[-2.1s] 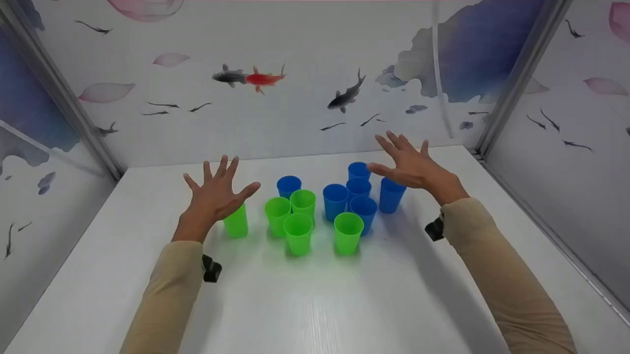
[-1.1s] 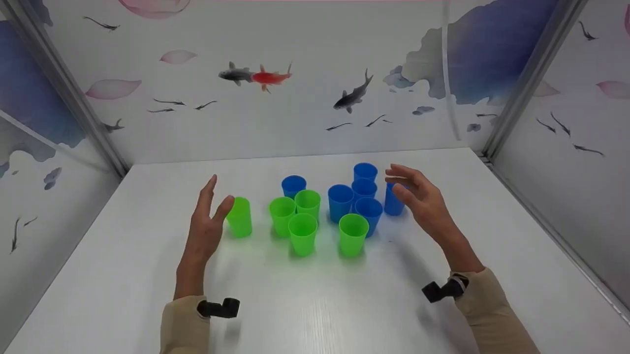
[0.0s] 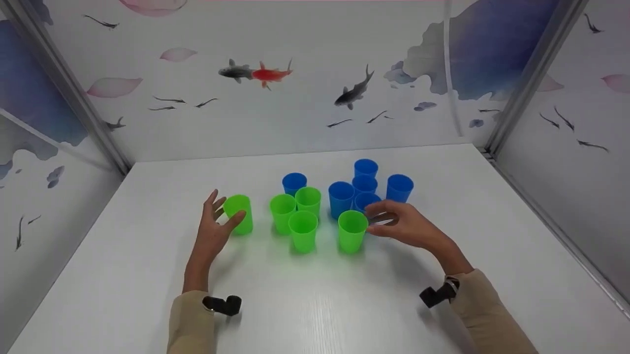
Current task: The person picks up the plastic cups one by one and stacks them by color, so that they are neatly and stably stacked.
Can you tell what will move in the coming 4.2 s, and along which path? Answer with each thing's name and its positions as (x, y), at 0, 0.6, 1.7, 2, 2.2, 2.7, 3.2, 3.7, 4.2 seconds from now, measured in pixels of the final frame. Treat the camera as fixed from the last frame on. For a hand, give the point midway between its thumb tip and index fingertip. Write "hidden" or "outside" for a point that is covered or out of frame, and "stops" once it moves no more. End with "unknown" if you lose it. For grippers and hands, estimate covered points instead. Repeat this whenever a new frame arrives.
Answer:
green plastic cup: (351, 232) (351, 232) (344, 219) (337, 207) (329, 195) (292, 176) (264, 173) (242, 179) (234, 189)
right hand: (370, 221) (359, 225) (350, 211) (341, 198) (333, 185) (295, 165) (265, 161) (243, 168) (235, 178)

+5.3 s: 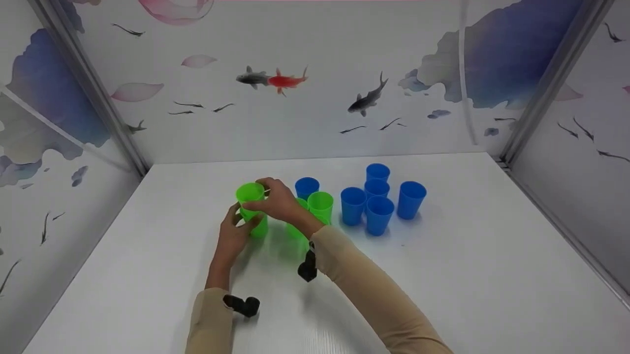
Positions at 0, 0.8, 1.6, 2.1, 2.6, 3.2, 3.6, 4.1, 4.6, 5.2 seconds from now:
green plastic cup: (315, 237) (315, 237) (315, 237) (315, 237) (315, 237) (315, 237) (314, 237) (314, 238) (308, 232) (297, 213)
right hand: (256, 195) (269, 186) (317, 195) (324, 208) (324, 217) (321, 225) (318, 228) (317, 227) (312, 220) (300, 200)

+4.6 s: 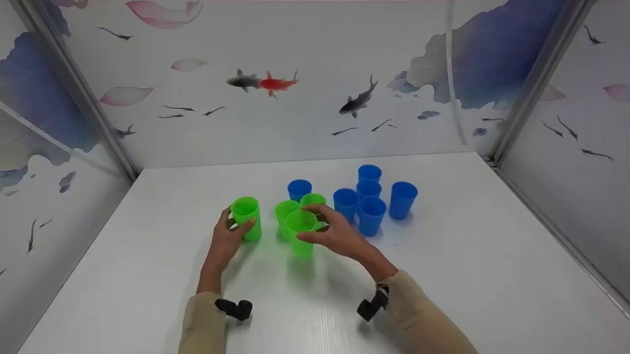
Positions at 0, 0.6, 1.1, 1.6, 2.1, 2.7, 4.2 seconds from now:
green plastic cup: (301, 234) (289, 215) (271, 201) (248, 193) (243, 191) (243, 199) (245, 208)
right hand: (304, 222) (292, 202) (272, 190) (249, 183) (245, 180) (245, 188) (285, 180)

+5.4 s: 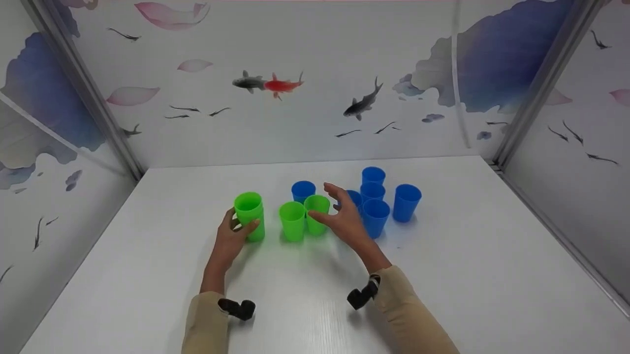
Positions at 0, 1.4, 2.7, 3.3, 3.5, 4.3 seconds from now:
green plastic cup: (317, 215) (316, 214) (316, 199) (293, 177) (280, 175) (245, 188)
right hand: (322, 198) (320, 204) (321, 188) (294, 169) (281, 165) (245, 177)

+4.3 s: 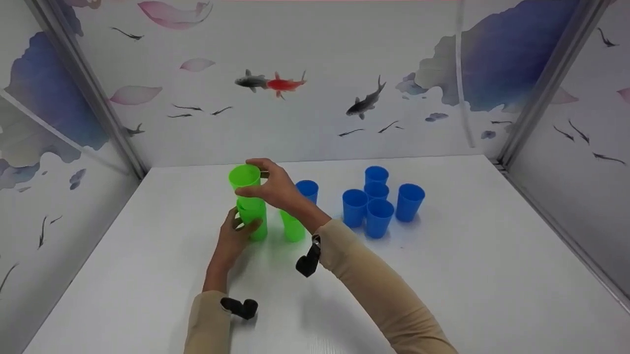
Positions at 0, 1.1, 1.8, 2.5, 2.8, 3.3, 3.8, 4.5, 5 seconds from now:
green plastic cup: (248, 187) (251, 198) stops
right hand: (248, 176) (253, 190) (260, 193) (288, 194) (294, 194) (299, 200) (298, 207) stops

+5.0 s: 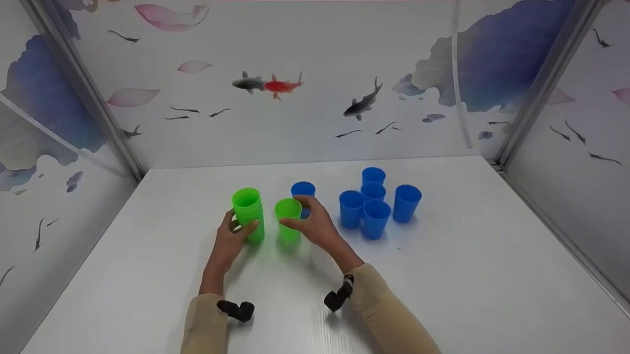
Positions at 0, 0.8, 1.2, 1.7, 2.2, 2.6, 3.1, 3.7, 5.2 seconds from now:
green plastic cup: (288, 219) (289, 203) (284, 186) (269, 172) (251, 173) (242, 179) (243, 189) (246, 201) (246, 201)
right hand: (293, 209) (294, 191) (287, 174) (271, 160) (254, 162) (244, 166) (246, 177) (262, 182) (385, 167)

